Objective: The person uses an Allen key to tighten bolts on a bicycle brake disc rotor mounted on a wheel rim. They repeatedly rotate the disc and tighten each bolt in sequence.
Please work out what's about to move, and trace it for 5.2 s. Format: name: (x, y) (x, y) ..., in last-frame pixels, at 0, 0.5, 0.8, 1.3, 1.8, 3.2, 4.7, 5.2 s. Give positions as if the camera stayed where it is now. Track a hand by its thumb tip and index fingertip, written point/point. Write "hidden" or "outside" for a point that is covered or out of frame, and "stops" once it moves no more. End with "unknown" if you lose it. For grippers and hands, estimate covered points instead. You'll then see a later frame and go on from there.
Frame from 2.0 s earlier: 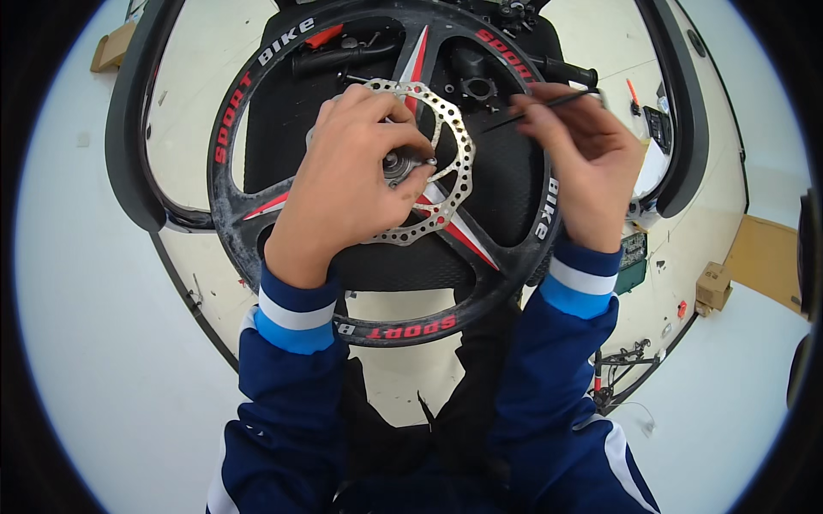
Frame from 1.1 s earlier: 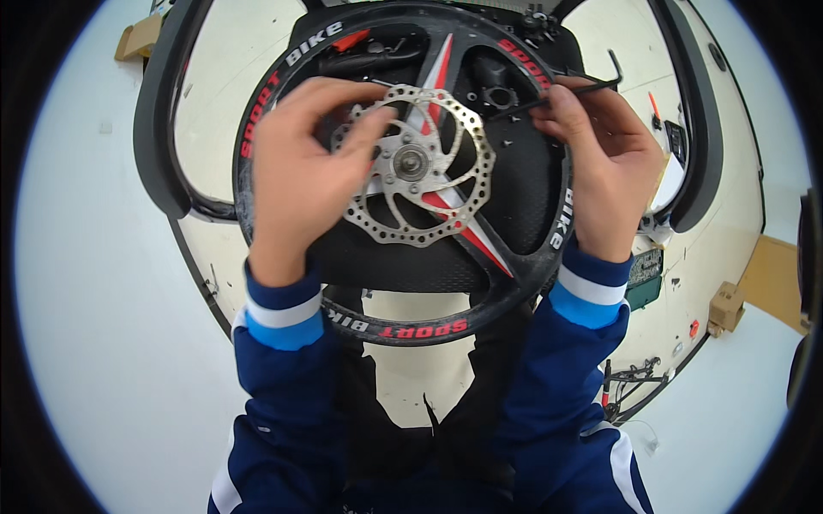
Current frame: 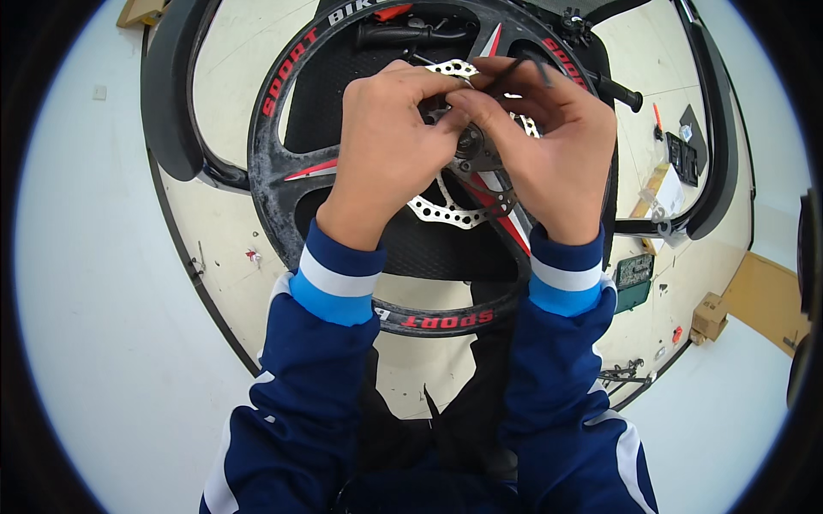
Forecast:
black Allen key: (504, 77) (516, 91) (574, 149) (586, 118) hidden hidden hidden hidden
left hand: (457, 108)/(460, 83) (457, 113)/(459, 93) (495, 92)/(488, 70) (454, 89)/(445, 63) (455, 108)/(424, 66) (463, 148)/(443, 64) (450, 98)/(439, 56) (440, 112)/(428, 66)
right hand: (468, 98)/(476, 66) (509, 83)/(499, 54) (558, 76)/(537, 70) (555, 132)/(562, 130) (569, 92)/(558, 105) (496, 167)/(500, 154) (565, 107)/(551, 97) (470, 159)/(472, 148)

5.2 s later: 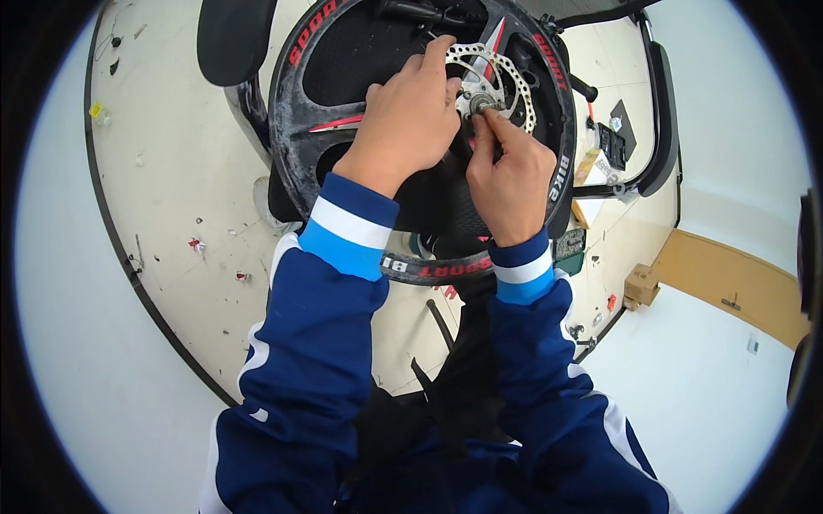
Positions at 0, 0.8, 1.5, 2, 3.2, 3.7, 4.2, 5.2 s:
silver brake disc rotor: (476, 105) (480, 111) (482, 114) (486, 121) (487, 123) (482, 123) (484, 132) (470, 116)
black Allen key: hidden hidden (501, 76) (478, 81) (479, 81) hidden hidden (530, 100)
left hand: (453, 82)/(444, 42) (453, 94)/(449, 50) (456, 94)/(453, 50) (451, 99)/(454, 48) (452, 98)/(457, 47) (464, 75)/(461, 50) (456, 78)/(459, 52) (474, 93)/(478, 82)
right hand: (481, 123)/(482, 115) (492, 134)/(477, 115) (497, 103)/(480, 88) (502, 108)/(475, 91) (509, 106)/(472, 89) (507, 116)/(480, 98) (481, 102)/(473, 98) (574, 81)/(551, 79)

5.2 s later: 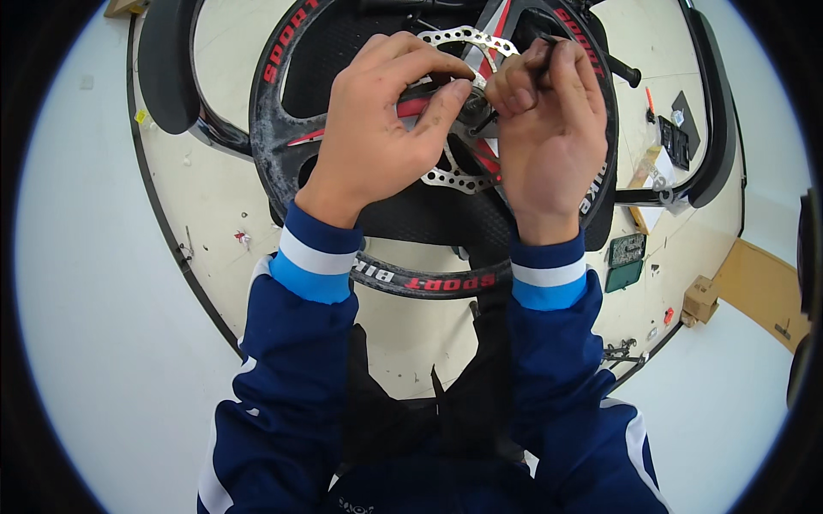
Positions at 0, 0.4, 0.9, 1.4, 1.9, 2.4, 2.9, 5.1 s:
black Allen key: (517, 85) (501, 116) (512, 107) (518, 106) (527, 86) (529, 100) (541, 82) (530, 98)
small rotor bolt: (471, 132) hidden hidden hidden hidden hidden hidden (491, 131)
left hand: (453, 85)/(459, 71) (458, 110)/(471, 89) (467, 113)/(472, 101) (484, 123)/(492, 110) (478, 115)/(486, 91) (481, 124)/(489, 108) (488, 118)/(489, 99) (478, 130)/(480, 100)
right hand: (573, 51)/(541, 53) (519, 94)/(498, 91) (505, 110)/(517, 95) (516, 107)/(505, 78) (511, 99)/(523, 73) (512, 108)/(506, 76) (518, 97)/(517, 68) (538, 89)/(554, 70)

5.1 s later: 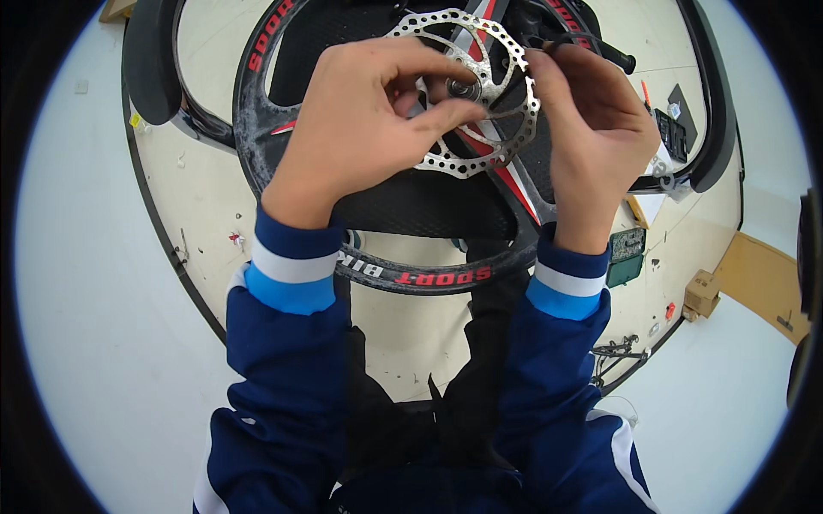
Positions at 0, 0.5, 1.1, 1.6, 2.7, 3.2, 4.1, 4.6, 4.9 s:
black Allen key: (521, 75) (628, 115) (652, 117) (488, 40) (492, 53) (487, 51) (481, 68) (483, 64) (625, 75)
left hand: (468, 111)/(469, 80) (565, 169)/(560, 166) (571, 142)/(572, 126) (438, 86)/(451, 65) (453, 94)/(449, 73) (446, 83)/(449, 61) (439, 109)/(435, 78) (436, 108)/(435, 81) (471, 114)/(460, 95)
right hand: (528, 64)/(544, 46) (647, 106)/(651, 98) (669, 108)/(670, 101) (481, 47)/(494, 33) (480, 62)/(478, 30) (470, 60)/(485, 45) (481, 31)/(481, 13) (483, 62)/(475, 40) (638, 76)/(630, 50)

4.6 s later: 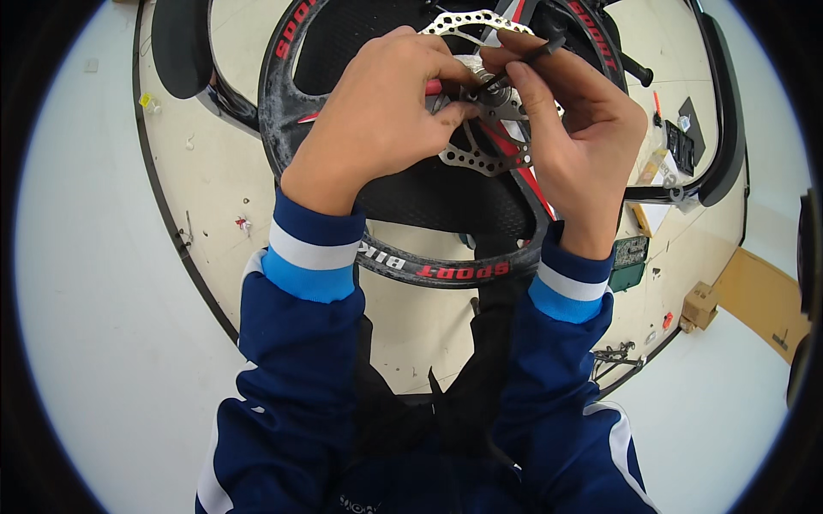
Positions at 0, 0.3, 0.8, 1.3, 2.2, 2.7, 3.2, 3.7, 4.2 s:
black Allen key: (517, 67) (648, 90) (664, 140) (602, 66) (511, 40) (518, 43) (516, 42) (512, 53) (615, 75)
left hand: (463, 105)/(464, 78) (498, 114)/(489, 94) (574, 152)/(574, 146) (534, 80)/(548, 55) (475, 71)/(484, 56) (469, 69)/(482, 53) (469, 71)/(478, 51) (462, 73)/(473, 54) (468, 79)/(454, 62)
right hand: (517, 65)/(510, 43) (660, 92)/(654, 66) (673, 136)/(668, 121) (610, 77)/(603, 66) (496, 50)/(490, 25) (499, 51)/(497, 20) (505, 44)/(498, 21) (515, 53)/(510, 29) (619, 71)/(613, 48)

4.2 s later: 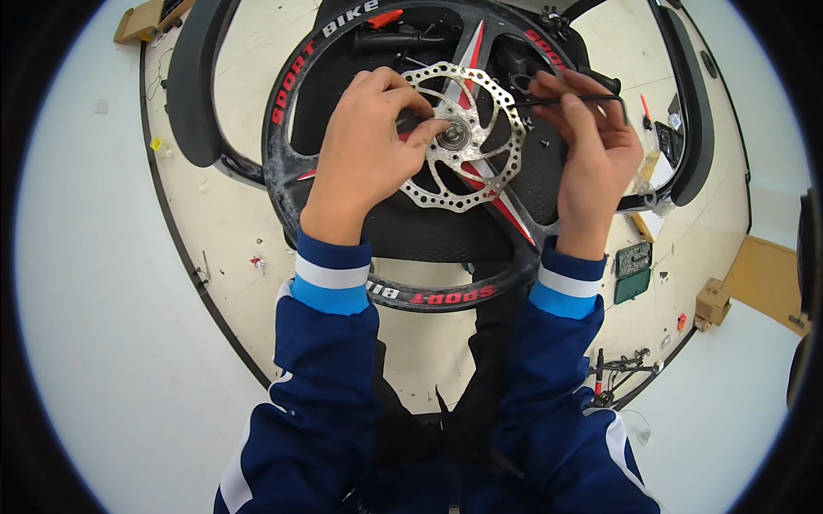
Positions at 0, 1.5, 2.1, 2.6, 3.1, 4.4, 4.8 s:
silver brake disc rotor: (451, 136) (451, 136) (453, 142) (645, 82) outside (539, 507) hidden
black Allen key: (566, 100) (558, 125) hidden hidden hidden hidden hidden
left hand: (436, 127)/(422, 113) (542, 139)/(531, 106) (391, 102)/(384, 122) outside unknown
right hand: (569, 96)/(562, 74) (549, 130)/(552, 119) (509, 112)/(504, 131) (664, 42)/(619, 66) outside (614, 470)/(547, 464) unknown

